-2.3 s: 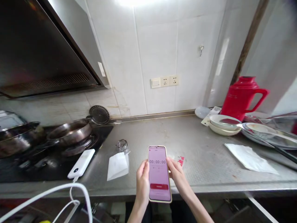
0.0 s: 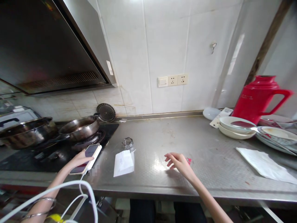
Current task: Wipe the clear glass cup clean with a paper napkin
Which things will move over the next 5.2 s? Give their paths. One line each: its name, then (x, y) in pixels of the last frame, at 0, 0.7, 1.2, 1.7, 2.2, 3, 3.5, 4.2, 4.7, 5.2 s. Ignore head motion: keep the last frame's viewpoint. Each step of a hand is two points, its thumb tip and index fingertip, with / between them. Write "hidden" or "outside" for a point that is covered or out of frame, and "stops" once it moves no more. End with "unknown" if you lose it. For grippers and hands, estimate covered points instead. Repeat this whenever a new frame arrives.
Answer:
small white paper napkin: (123, 163) (123, 163) (126, 162) (128, 163) (129, 159) (127, 148) (130, 151) (133, 157) (131, 155) (129, 152)
left hand: (94, 156)/(92, 152) (123, 189)/(128, 185) (115, 159)/(115, 157) (122, 163)/(120, 164) (123, 160)/(123, 159) (122, 147)/(119, 141) (121, 149)/(117, 143) (128, 155)/(128, 154) (124, 155)/(126, 153) (124, 155)/(123, 150)
right hand: (167, 155)/(164, 159) (135, 161)/(133, 159) (129, 156)/(131, 153) (131, 154)/(130, 147) (136, 151)/(133, 150) (136, 140)/(133, 138) (131, 138)/(135, 134) (135, 146)/(132, 140) (138, 149)/(135, 149) (137, 148)/(133, 145)

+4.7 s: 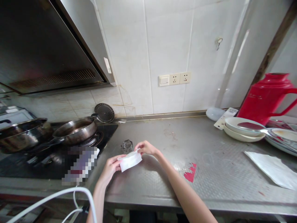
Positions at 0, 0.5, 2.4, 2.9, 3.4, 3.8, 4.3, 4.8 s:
small white paper napkin: (130, 160) (128, 156) (156, 147) (163, 150) (164, 150) (163, 152) (166, 157) (170, 158)
clear glass cup: (127, 146) (127, 146) (157, 141) (164, 144) stops
left hand: (123, 160)/(125, 158) (123, 159)/(122, 154) (146, 138)/(150, 135) (154, 138)/(160, 139) (154, 140)/(158, 140) (154, 143)/(153, 143) (162, 157)/(160, 146) (166, 158)/(168, 158)
right hand: (138, 153)/(135, 153) (137, 151)/(132, 148) (164, 135)/(158, 134) unknown

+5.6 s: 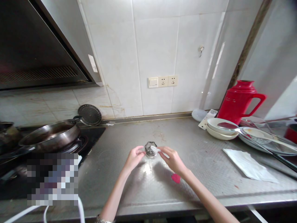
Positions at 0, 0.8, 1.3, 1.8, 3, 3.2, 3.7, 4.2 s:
small white paper napkin: (156, 150) (151, 143) (151, 143) (151, 146) (149, 146) (148, 144) (155, 132) (149, 149)
left hand: (146, 154)/(144, 147) (155, 156)/(151, 143) (155, 156)/(151, 144) (154, 156)/(151, 144) (151, 148)/(147, 137) (150, 148)/(147, 136) (155, 154)/(151, 139) (145, 161)/(151, 148)
right hand: (159, 153)/(155, 150) (154, 149)/(150, 149) (160, 146)/(152, 151) (158, 146)/(157, 150) (153, 159)/(148, 155) (150, 155)/(146, 152) (158, 135)/(154, 135) (155, 157)/(150, 159)

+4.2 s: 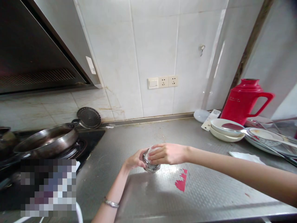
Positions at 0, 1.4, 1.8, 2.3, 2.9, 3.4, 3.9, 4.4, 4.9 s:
small white paper napkin: (150, 155) (151, 149) (147, 148) (149, 145) (149, 149) (144, 148) (148, 149) (148, 152) (149, 157)
clear glass cup: (151, 162) (150, 149) (147, 147) (147, 147) (149, 149) (146, 148) (149, 149) (150, 150) (149, 159)
left hand: (146, 169)/(153, 154) (156, 161)/(148, 140) (152, 155)/(145, 139) (153, 154)/(143, 139) (155, 157)/(146, 141) (150, 154)/(143, 140) (152, 157)/(146, 142) (155, 160)/(148, 141) (149, 173)/(153, 151)
right hand: (157, 165)/(151, 166) (158, 157)/(152, 161) (154, 150)/(147, 151) (148, 164)/(145, 150) (147, 163)/(142, 149) (143, 159)/(144, 158) (144, 158)/(147, 159) (151, 154)/(153, 163) (155, 160)/(151, 164)

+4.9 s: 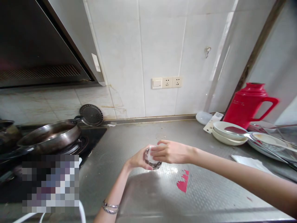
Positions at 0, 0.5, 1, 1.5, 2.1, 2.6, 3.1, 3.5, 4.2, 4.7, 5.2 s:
small white paper napkin: (153, 156) (153, 158) (151, 148) (150, 147) (151, 160) (155, 157) (153, 152) (164, 131) (159, 135) (156, 141) (150, 137)
clear glass cup: (153, 158) (153, 159) (151, 149) (150, 148) (149, 168) (154, 158) (151, 150) (148, 145) (149, 145) (144, 142) (150, 150)
left hand: (152, 171)/(157, 151) (153, 172)/(157, 151) (156, 160)/(151, 140) (156, 157)/(149, 139) (139, 174)/(158, 166) (153, 171)/(158, 152) (156, 163)/(152, 143) (151, 152)/(148, 140) (153, 152)/(147, 140) (137, 138)/(143, 136) (144, 141)/(154, 145)
right hand: (159, 159)/(154, 163) (160, 155)/(153, 164) (159, 161)/(156, 162) (154, 150)/(156, 155) (161, 161)/(151, 169) (165, 157)/(158, 164) (158, 155)/(158, 160) (165, 134)/(163, 132) (161, 137)/(158, 135) (157, 142)/(153, 140) (156, 141)/(148, 137)

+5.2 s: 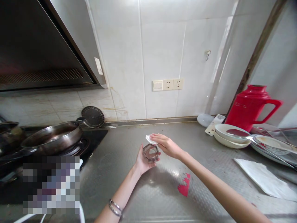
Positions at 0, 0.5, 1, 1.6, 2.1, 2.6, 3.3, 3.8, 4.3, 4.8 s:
small white paper napkin: (151, 139) (155, 148) (162, 144) (163, 149) (159, 155) (154, 153) (161, 145) (160, 151) (153, 156) (162, 151)
clear glass cup: (151, 152) (156, 157) (158, 151) (157, 152) (158, 152) (159, 152) (159, 155) (154, 151) stops
left hand: (144, 143)/(155, 147) (153, 146)/(162, 152) (155, 144)/(162, 146) (153, 147)/(158, 147) unknown
right hand: (157, 143)/(149, 139) (162, 153)/(151, 149) (167, 150)/(158, 144) (166, 156)/(160, 148) (163, 164)/(157, 154) (157, 163)/(151, 152) (165, 151)/(158, 145) (166, 159)/(158, 151) (158, 165)/(150, 157) (166, 152)/(161, 149)

